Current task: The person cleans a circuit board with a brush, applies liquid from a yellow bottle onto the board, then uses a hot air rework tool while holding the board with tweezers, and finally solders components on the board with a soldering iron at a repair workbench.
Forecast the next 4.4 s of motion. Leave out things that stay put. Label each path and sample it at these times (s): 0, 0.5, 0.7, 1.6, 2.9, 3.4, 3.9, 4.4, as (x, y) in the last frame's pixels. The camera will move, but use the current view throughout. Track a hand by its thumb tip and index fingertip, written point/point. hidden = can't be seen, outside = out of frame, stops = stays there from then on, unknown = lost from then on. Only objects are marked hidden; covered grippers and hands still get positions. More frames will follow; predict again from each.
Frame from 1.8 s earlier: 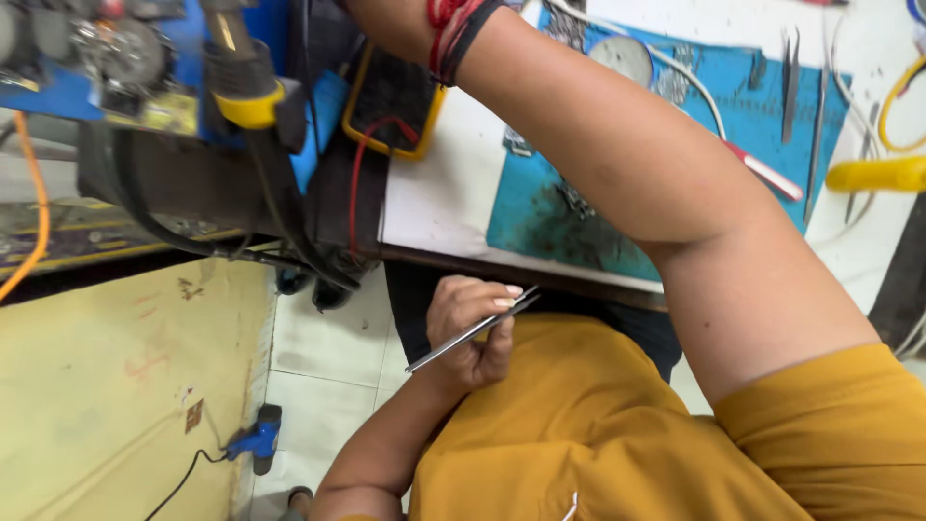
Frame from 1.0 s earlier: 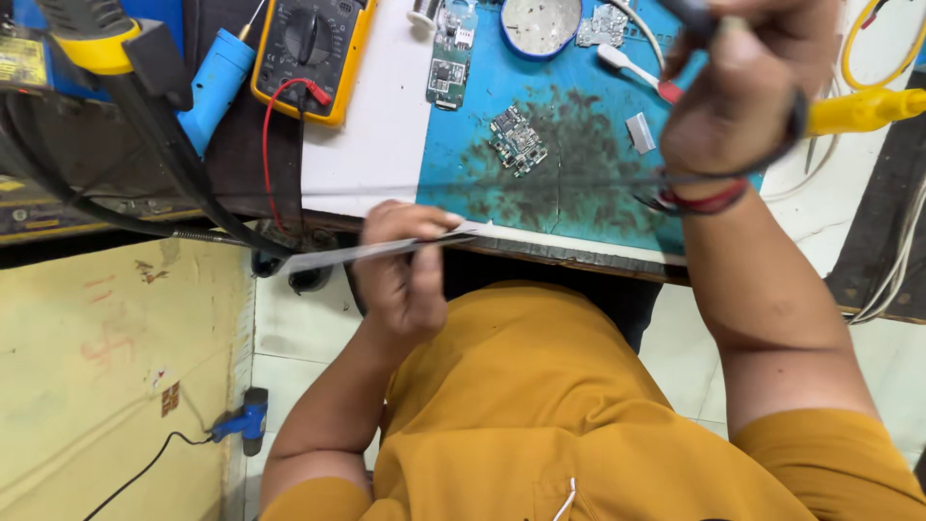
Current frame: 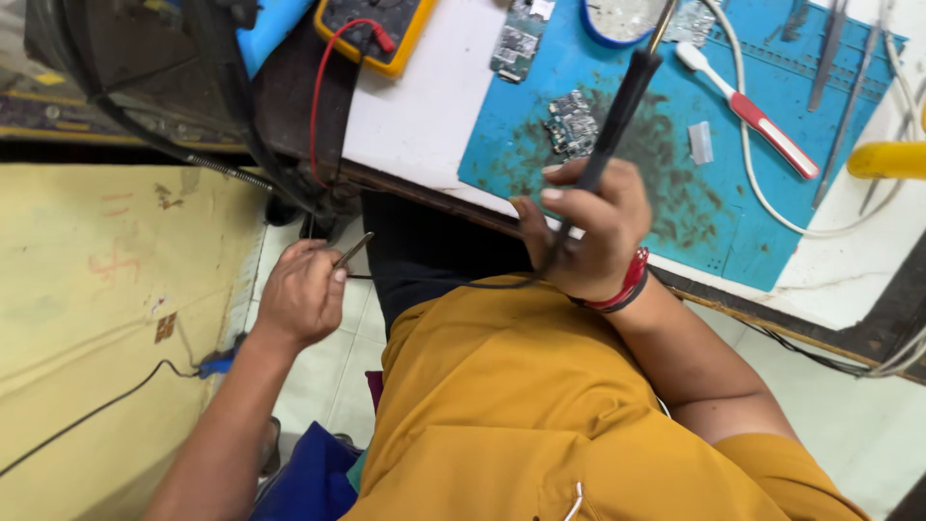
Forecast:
metal tweezers: (349, 253) (346, 228) (328, 231) (250, 248) (501, 121) (534, 130) stops
dark gray soldering iron: (619, 113) (495, 206) (457, 210) (446, 207) (659, 197) (675, 212) stops
left hand: (344, 267)/(345, 263) (345, 242)/(347, 227) (326, 231)/(320, 222) (246, 261)/(240, 259) (552, 131)/(545, 116) (568, 137)/(561, 126) stops
right hand: (524, 197)/(557, 192) (467, 237)/(440, 228) (446, 242)/(406, 229) (428, 252)/(389, 234) (623, 165)/(647, 148) (639, 175)/(652, 175) (633, 172)/(646, 170) (632, 172)/(643, 175)

